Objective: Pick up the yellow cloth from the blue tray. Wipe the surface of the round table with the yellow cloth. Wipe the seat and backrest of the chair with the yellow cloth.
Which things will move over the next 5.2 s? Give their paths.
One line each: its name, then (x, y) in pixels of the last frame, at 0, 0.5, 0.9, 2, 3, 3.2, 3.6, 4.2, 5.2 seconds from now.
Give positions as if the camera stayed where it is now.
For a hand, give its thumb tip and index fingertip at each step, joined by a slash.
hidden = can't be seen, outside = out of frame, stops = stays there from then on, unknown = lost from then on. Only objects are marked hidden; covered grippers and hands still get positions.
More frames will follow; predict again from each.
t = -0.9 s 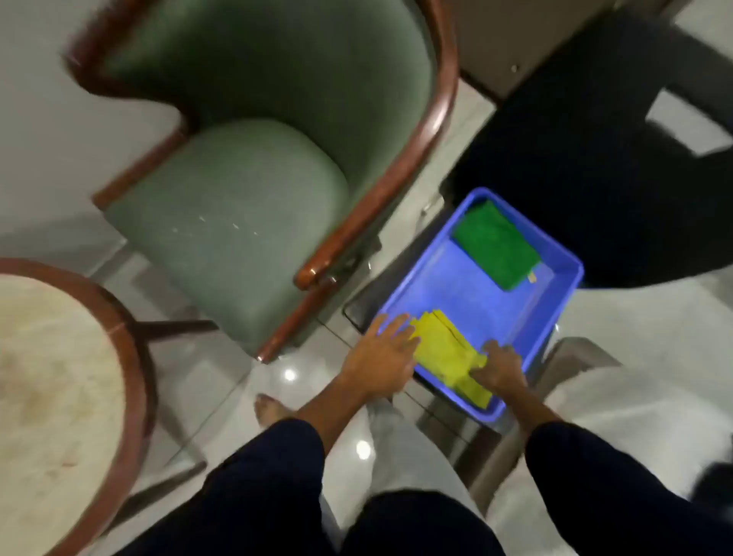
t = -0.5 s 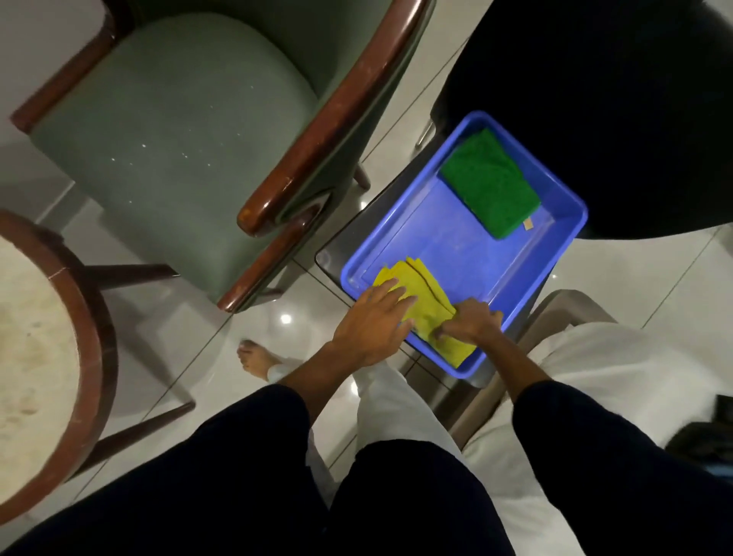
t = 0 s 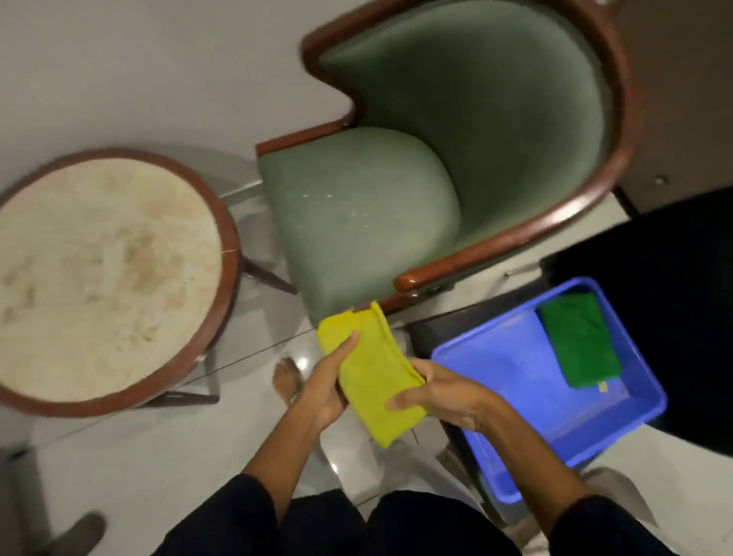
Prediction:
yellow cloth: (372, 373) (209, 282) (212, 254) (336, 194) (296, 209) (312, 280) (407, 225) (324, 238) (594, 120)
left hand: (357, 336)/(367, 337) (179, 309)/(171, 303) (131, 261)/(111, 251) (244, 209)/(240, 195) (248, 207)/(234, 194) (249, 207)/(235, 195) (249, 210)/(237, 198) (300, 207)/(303, 182) (484, 50)/(493, 9)
right hand: (388, 409)/(374, 382) (244, 258)/(251, 239) (191, 241)/(239, 233) (336, 181)/(354, 164) (279, 224)/(271, 200) (299, 297)/(290, 286) (393, 221)/(413, 215) (334, 256)/(358, 249) (588, 102)/(671, 87)

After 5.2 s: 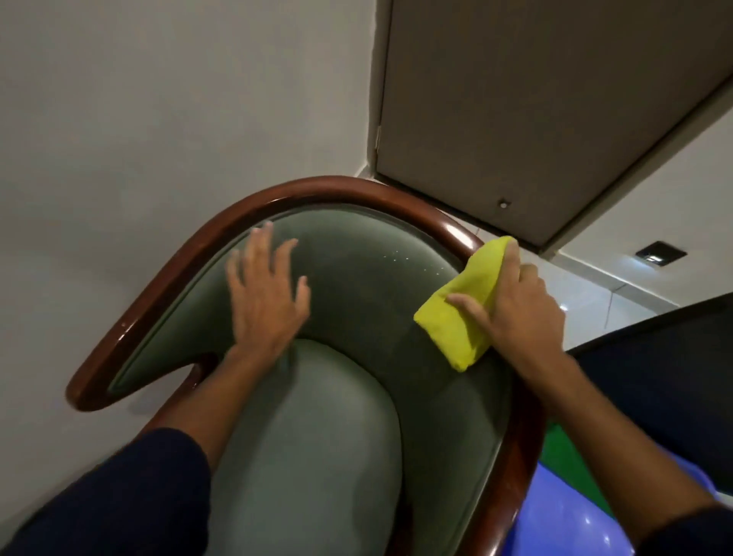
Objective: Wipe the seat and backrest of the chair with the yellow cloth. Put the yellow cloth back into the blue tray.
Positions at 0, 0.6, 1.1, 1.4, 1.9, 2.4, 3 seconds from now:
yellow cloth: (467, 304) (233, 252) (308, 252) (418, 289) (386, 543) outside outside
left hand: (303, 280)/(285, 240) (241, 304)/(179, 250) (235, 289)/(175, 248) (228, 308)/(173, 266) (358, 547)/outside outside outside
right hand: (450, 293)/(514, 241) (225, 266)/(205, 234) (325, 252)/(286, 232) (430, 287)/(411, 251) (400, 495)/(400, 484) (610, 515)/(517, 528) outside

